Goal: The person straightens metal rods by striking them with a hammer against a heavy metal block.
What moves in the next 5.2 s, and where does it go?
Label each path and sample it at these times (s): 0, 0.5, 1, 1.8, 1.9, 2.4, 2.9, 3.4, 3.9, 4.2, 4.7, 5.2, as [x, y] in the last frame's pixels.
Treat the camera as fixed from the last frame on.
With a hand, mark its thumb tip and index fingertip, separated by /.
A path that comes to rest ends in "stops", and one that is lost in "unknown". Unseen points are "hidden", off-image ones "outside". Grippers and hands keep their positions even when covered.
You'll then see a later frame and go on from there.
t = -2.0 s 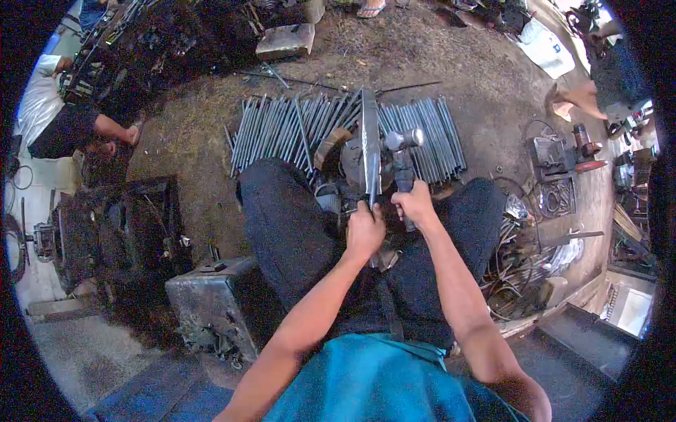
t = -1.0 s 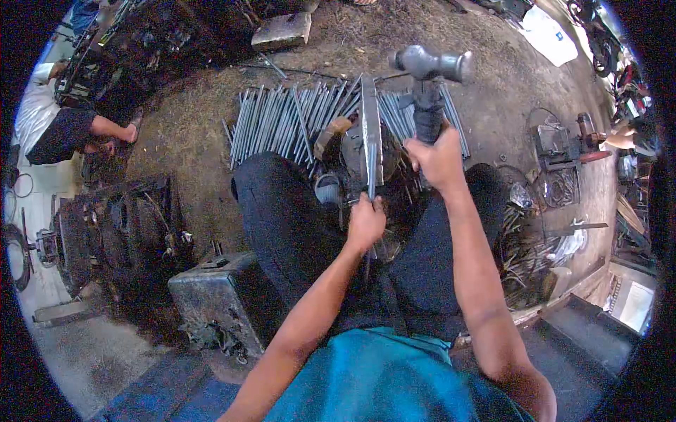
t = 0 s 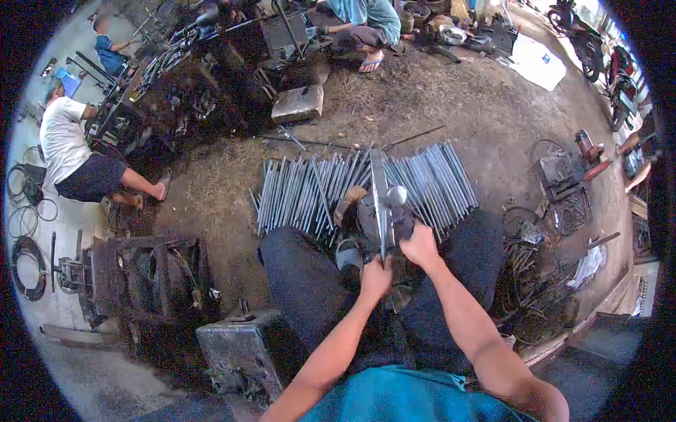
ball-peen hammer: [400, 215] [426, 176] [405, 211] [398, 208] [399, 195] [415, 211] [401, 218] [436, 186] [410, 196] [402, 206] [416, 185] [406, 200]
right hand: [402, 236]/[409, 222] [412, 213]/[415, 203] [402, 239]/[407, 231] [395, 238]/[399, 223] [393, 227]/[397, 212] [406, 238]/[411, 235] [407, 236]/[411, 226] [413, 218]/[420, 213] [402, 231]/[406, 223] [399, 231]/[405, 221] [403, 218]/[407, 210] [400, 228]/[406, 214]

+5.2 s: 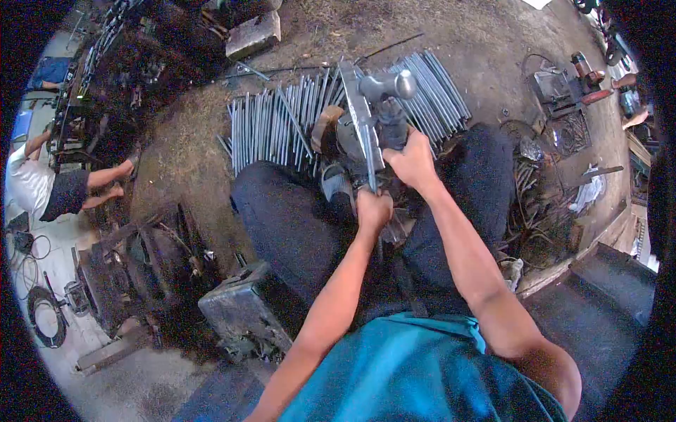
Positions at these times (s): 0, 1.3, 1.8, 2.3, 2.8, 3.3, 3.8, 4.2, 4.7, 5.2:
ball-peen hammer: [390, 113] [390, 118] [388, 131] [391, 137] [383, 136] [385, 125] [389, 134] [387, 119] [393, 128] [389, 112]
right hand: [387, 148]/[392, 131] [390, 152]/[394, 137] [396, 156]/[400, 143] [395, 158]/[399, 144] [385, 156]/[392, 137] [391, 154]/[396, 139] [396, 157]/[400, 144] [394, 149]/[397, 130] [405, 151]/[410, 147] [394, 149]/[397, 146]

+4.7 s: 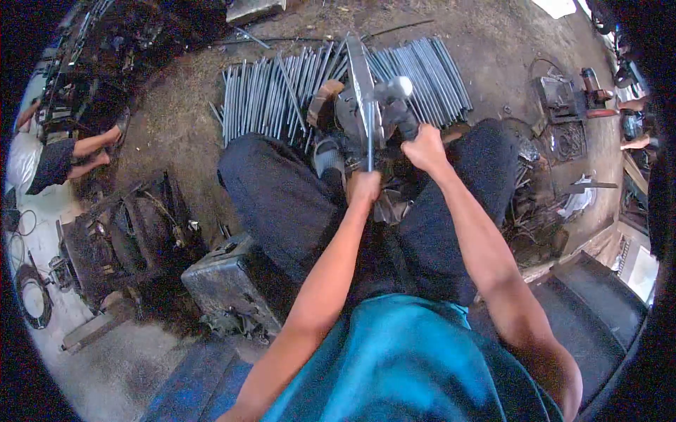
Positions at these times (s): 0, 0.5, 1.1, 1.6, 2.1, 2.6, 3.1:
ball-peen hammer: [398, 110] [397, 93] [394, 56] [364, 115] outside [404, 121] [396, 129]
thin metal rod: [371, 167] [372, 167] [372, 167] [375, 165] [372, 163] [371, 167] [401, 142]
left hand: [372, 173]/[368, 177] [375, 180]/[368, 181] [376, 173]/[372, 177] [377, 177]/[370, 181] [374, 175]/[369, 177] [385, 169]/[384, 168] [401, 170]/[409, 189]
right hand: [408, 135]/[414, 131] [398, 131]/[402, 129] [398, 97]/[411, 89] [380, 140]/[385, 127] [408, 53]/[410, 49] [409, 161]/[413, 154] [404, 166]/[406, 160]

